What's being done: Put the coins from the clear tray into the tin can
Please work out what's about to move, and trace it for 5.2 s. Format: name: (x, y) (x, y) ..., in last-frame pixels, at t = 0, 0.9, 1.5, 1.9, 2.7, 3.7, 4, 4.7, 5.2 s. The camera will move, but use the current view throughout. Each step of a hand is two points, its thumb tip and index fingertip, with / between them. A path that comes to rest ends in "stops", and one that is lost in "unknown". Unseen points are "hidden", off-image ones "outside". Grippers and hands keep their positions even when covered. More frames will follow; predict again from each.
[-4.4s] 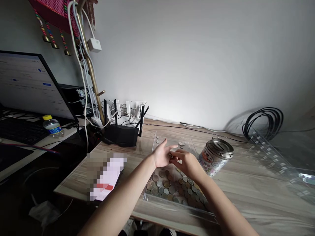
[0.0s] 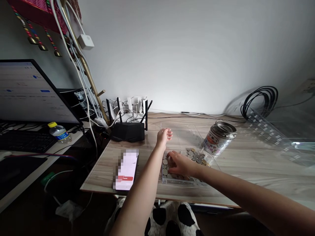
handful of coins: hidden (170, 168) (175, 170) (172, 169) (169, 169) (175, 159) (174, 139) (175, 141) (178, 142)
left hand: (168, 129)/(170, 130) (170, 131)/(171, 130) (170, 131)/(171, 130) (170, 131)/(171, 131) (170, 131)/(171, 131) (172, 134)/(176, 136) (173, 134)/(177, 136) (176, 136)/(179, 138) (179, 138)/(183, 138)
right hand: (170, 171)/(168, 161) (173, 173)/(169, 168) (181, 176)/(174, 174) (177, 177)/(169, 173) (170, 176)/(164, 168) (175, 163)/(173, 160) (179, 138)/(176, 137) (224, 125)/(227, 125) (184, 142)/(181, 142)

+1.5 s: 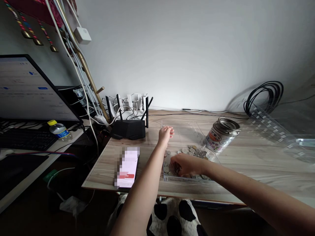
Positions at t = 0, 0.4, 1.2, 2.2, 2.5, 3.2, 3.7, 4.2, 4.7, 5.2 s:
handful of coins: (177, 168) (174, 167) (171, 167) (176, 157) (176, 136) (176, 139) (179, 140) stops
left hand: (172, 128)/(173, 128) (172, 128)/(173, 128) (172, 128)/(173, 128) (174, 132)/(178, 134) (174, 132)/(179, 134) (177, 134)/(181, 136) (181, 135)/(185, 136) (180, 135)/(185, 138) (184, 136)/(187, 139) (183, 137)/(188, 140)
right hand: (183, 174)/(176, 172) (179, 176)/(171, 171) (172, 174)/(166, 166) (177, 161)/(175, 158) (181, 136)/(178, 135) (228, 122)/(231, 123) (186, 140)/(183, 140) (233, 122)/(235, 121) (198, 131)/(196, 130) (210, 124)/(207, 122)

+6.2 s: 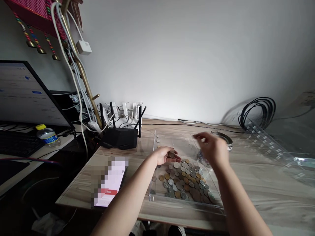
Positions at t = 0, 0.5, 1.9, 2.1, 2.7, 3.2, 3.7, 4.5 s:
left hand: (174, 149)/(178, 154) (177, 152)/(180, 156) (176, 147)/(183, 154) (176, 146)/(181, 153) (170, 147)/(175, 146) (172, 144)/(177, 147) (172, 145)/(176, 148) (166, 139)/(178, 145)
right hand: (197, 140)/(196, 138) (222, 135)/(223, 133) (201, 137)/(200, 136) (177, 150)/(174, 148) (213, 136)/(214, 135) (202, 138)/(199, 136) (193, 141)/(191, 140) (185, 149)/(183, 150)

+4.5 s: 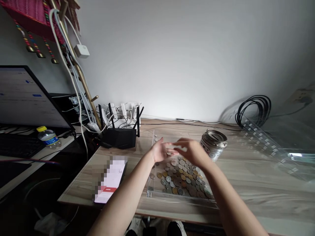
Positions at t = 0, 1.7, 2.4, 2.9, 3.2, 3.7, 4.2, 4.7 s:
handful of mixed coins: hidden hidden hidden hidden hidden (177, 179) (171, 171) (169, 169)
left hand: (163, 137)/(175, 143) (184, 170)/(179, 159) (180, 189)/(179, 173) (178, 192)/(177, 179) (182, 194)/(180, 190) (180, 183)/(181, 182) (170, 164)/(171, 164) (167, 163)/(169, 162)
right hand: (180, 147)/(178, 147) (181, 141)/(178, 141) (185, 179)/(177, 164) (193, 193)/(184, 181) (187, 196)/(182, 193) (187, 192)/(184, 190) (203, 187)/(193, 178) (209, 194)/(201, 192)

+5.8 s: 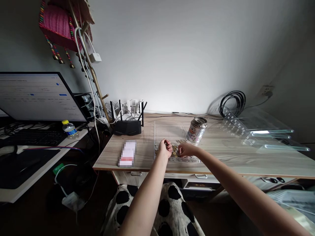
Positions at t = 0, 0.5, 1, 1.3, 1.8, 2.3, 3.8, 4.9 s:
handful of mixed coins: (166, 144) (166, 143) (166, 144) (166, 144) (170, 133) (167, 131) (172, 130) (172, 128)
left hand: (166, 139)/(166, 141) (164, 139)/(166, 140) (164, 139)/(166, 139) (165, 140)/(167, 139) (171, 131)/(172, 129) (170, 127)/(171, 127) (175, 128)/(176, 131) (173, 127)/(174, 130)
right hand: (182, 157)/(179, 153) (176, 156)/(175, 152) (176, 156)/(173, 155) (180, 156)/(177, 156) (194, 120)/(194, 120) (190, 118)/(190, 117) (200, 118)/(201, 121) (199, 120)/(201, 120)

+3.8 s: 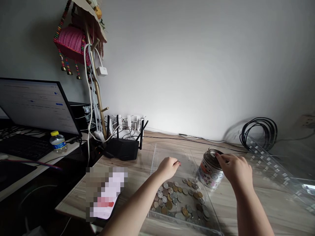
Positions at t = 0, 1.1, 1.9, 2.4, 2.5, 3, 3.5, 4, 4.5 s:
handful of mixed coins: (176, 163) (175, 161) (175, 161) (173, 165) (174, 166) (175, 166) (176, 168) (174, 170) (178, 169)
left hand: (179, 162)/(181, 166) (177, 160)/(179, 165) (177, 160)/(179, 165) (176, 155)/(180, 162) (177, 159)/(182, 164) (178, 159)/(183, 165) (179, 158)/(182, 168) (177, 167)/(181, 167) (184, 169)/(181, 170)
right hand: (218, 155)/(219, 158) (216, 154)/(219, 155) (217, 154)/(219, 154) (176, 160)/(174, 161) (187, 153)/(185, 153) (216, 153)/(217, 152) (180, 164)/(177, 165) (221, 156)/(222, 156) (217, 155)/(218, 154)

